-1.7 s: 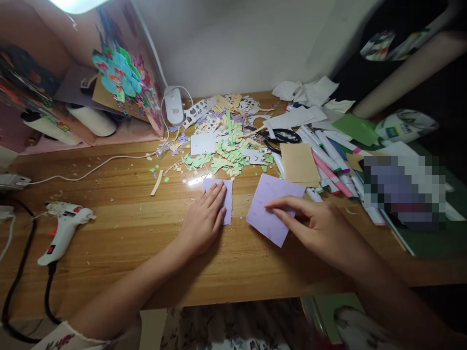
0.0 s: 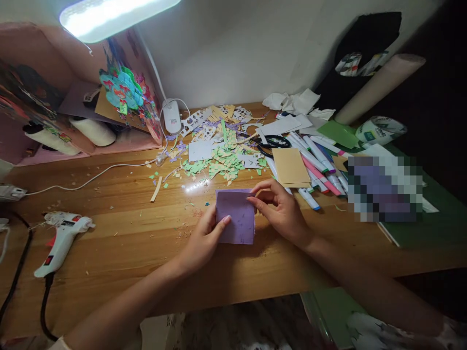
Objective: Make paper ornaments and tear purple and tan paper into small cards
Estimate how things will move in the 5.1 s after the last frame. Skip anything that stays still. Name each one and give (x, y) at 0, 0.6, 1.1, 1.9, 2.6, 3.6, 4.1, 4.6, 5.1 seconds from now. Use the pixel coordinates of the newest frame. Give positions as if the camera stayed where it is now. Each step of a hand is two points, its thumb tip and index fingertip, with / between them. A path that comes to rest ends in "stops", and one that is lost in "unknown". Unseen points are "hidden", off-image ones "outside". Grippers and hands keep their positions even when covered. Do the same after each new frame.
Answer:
purple paper card: (233, 216) (242, 220) (210, 202) stops
purple paper card: (236, 217) (244, 219) (252, 208) stops
white marker with purple end: hidden hidden hidden hidden hidden (278, 208) (289, 222) outside (268, 178)
white cap of purple marker: hidden hidden hidden hidden hidden (327, 217) (251, 241) (251, 299) hidden
left hand: (230, 217)/(232, 202) (236, 217)/(239, 226) (201, 191)/(178, 174) (242, 244)/(262, 223) (251, 251)/(267, 234) (220, 219)/(219, 197) (261, 247)/(258, 244) (263, 305)/(253, 312) (253, 225)/(250, 222)
right hand: (249, 199)/(253, 194) (251, 198)/(255, 192) (270, 178)/(267, 165) (347, 144)/(343, 140) (316, 150)/(320, 149) (286, 202)/(269, 220) (273, 248)/(273, 237) (397, 200)/(355, 203) (236, 182)/(245, 188)

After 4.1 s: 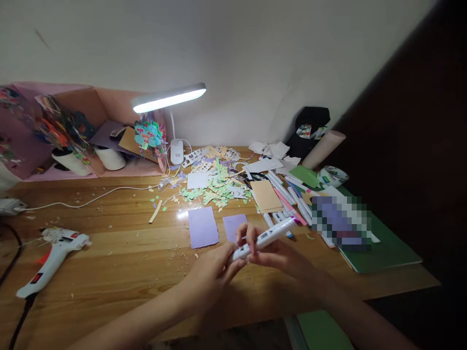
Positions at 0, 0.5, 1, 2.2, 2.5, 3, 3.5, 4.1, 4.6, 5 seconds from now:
white marker with purple end: (264, 238) (385, 238) (252, 206) (256, 207) (259, 204) (258, 205) (261, 204) stops
white cap of purple marker: (237, 255) (236, 304) hidden hidden hidden hidden (246, 246) stops
left hand: (244, 261)/(243, 262) (244, 304)/(237, 319) (241, 248)/(238, 246) (242, 248)/(238, 247) (243, 250)/(240, 236) (246, 249)/(239, 240) stops
right hand: (251, 255)/(252, 250) (325, 222)/(308, 226) (228, 208)/(235, 214) (229, 209)/(237, 216) (233, 206)/(241, 214) (233, 207)/(240, 213) (236, 206)/(243, 212) stops

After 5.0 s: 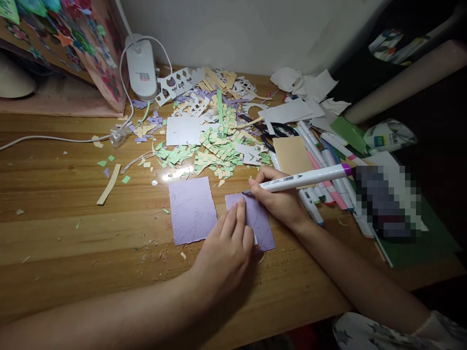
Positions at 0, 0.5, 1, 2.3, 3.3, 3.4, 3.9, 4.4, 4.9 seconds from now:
purple paper card: (193, 210) (193, 210) (193, 210) (193, 210) (193, 210) (193, 210) (193, 210) (192, 211) (229, 249)
purple paper card: (250, 222) (250, 222) (250, 222) (250, 222) (250, 222) (250, 222) (250, 215) (259, 183) (258, 179)
white marker with purple end: (298, 181) (304, 176) (304, 177) (308, 172) (325, 180) (305, 202) (284, 200) (302, 192) (307, 260)
white cap of purple marker: (255, 240) (255, 239) (255, 240) (255, 240) (255, 240) (254, 240) (239, 214) (158, 184) (173, 213)
left hand: (255, 244)/(244, 231) (255, 245)/(245, 232) (254, 245)/(245, 234) (255, 244)/(243, 234) (258, 246)/(244, 236) (263, 250)/(244, 233) (232, 216)/(230, 217) (182, 193)/(160, 197) (196, 209)/(194, 214)
right hand: (249, 181)/(262, 191) (254, 178)/(268, 188) (253, 179)/(267, 189) (258, 178)/(271, 188) (266, 169)/(265, 172) (267, 172)/(264, 167) (264, 194)/(279, 178) (289, 165)/(299, 162) (249, 239)/(266, 223)

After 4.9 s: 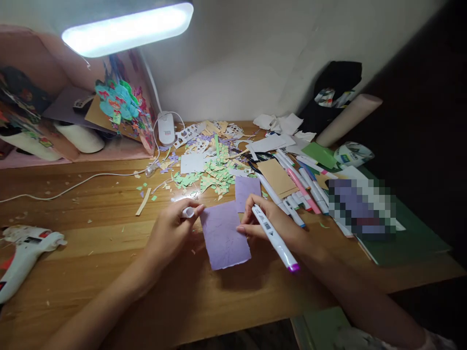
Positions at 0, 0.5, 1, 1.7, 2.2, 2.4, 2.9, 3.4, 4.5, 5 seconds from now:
purple paper card: (225, 235) (245, 239) (244, 239) (244, 239) hidden hidden hidden hidden hidden hidden
purple paper card: (248, 193) (248, 193) (248, 193) (255, 186) (248, 243) stops
white marker with purple end: (275, 238) (270, 222) (266, 208) (288, 194) (262, 228) (261, 229) (257, 224) (266, 215) (269, 206) (272, 202)
white cap of purple marker: (189, 212) (244, 272) stops
left hand: (203, 209)/(202, 214) (239, 256)/(246, 238) (238, 255)/(245, 237) (239, 258)/(246, 241) (240, 261)/(246, 240) (243, 259)/(243, 237) (244, 259)/(243, 236) (240, 259)/(244, 236) (241, 257)/(244, 236) (238, 255)/(244, 235)
right hand: (237, 228)/(248, 217) (250, 216)/(258, 214) (227, 210)/(237, 212) (273, 174)/(290, 172) (240, 217)/(251, 210) (241, 216)/(252, 211) (240, 212)/(251, 206) (232, 213)/(237, 212) (234, 206)/(243, 216) (237, 204)/(247, 214)

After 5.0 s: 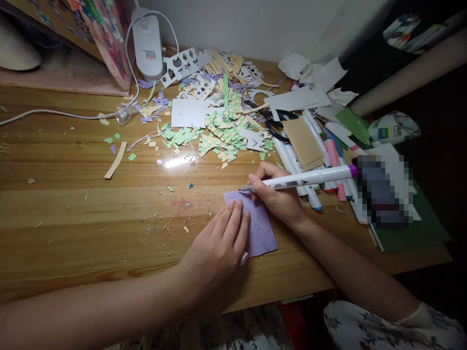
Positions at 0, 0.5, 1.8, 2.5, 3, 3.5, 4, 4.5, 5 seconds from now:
purple paper card: (252, 224) (252, 224) (252, 224) (252, 224) (252, 224) (252, 224) (252, 224) (252, 227) (220, 182)
white marker with purple end: (300, 179) (298, 180) (305, 170) (311, 164) (313, 162) (344, 262) (289, 306) (328, 242) hidden
white cap of purple marker: (244, 258) (245, 257) (244, 258) (243, 257) (244, 257) (235, 242) (238, 267) (303, 203) hidden
left hand: (240, 237)/(249, 215) (240, 239)/(249, 216) (240, 239)/(249, 216) (239, 238)/(249, 216) (239, 239)/(250, 216) (243, 232)/(245, 225) (242, 266)/(253, 258) (245, 221)/(252, 200) (225, 155)/(201, 161)
right hand: (247, 176)/(258, 190) (245, 178)/(257, 191) (254, 174)/(267, 185) (263, 171)/(273, 182) (265, 170)/(275, 181) (265, 259)/(270, 255) (225, 254)/(224, 256) (277, 194)/(272, 194) (357, 130)/(342, 130)

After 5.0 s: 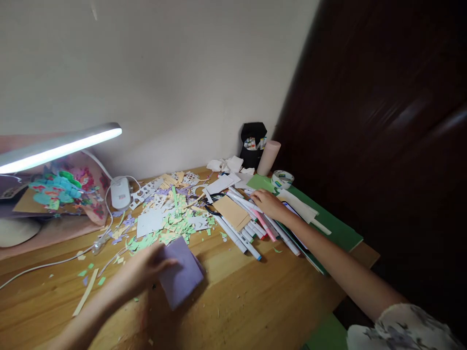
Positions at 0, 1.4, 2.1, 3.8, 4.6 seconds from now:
purple paper card: (180, 272) (159, 243) stops
tan paper card: (232, 213) (201, 281) (207, 330) stops
white marker with green end: hidden hidden (245, 219) (288, 306) (215, 280)
white cap of green marker: hidden hidden (219, 220) hidden (171, 263)
left hand: (175, 251)/(161, 261) (192, 260)/(184, 274) (186, 293)/(184, 263) (164, 296)/(166, 291) (173, 284)/(169, 261)
right hand: (256, 197)/(251, 198) (243, 230)/(246, 231) (263, 223)/(260, 217) (299, 321)/(280, 292) (207, 307)/(210, 276)

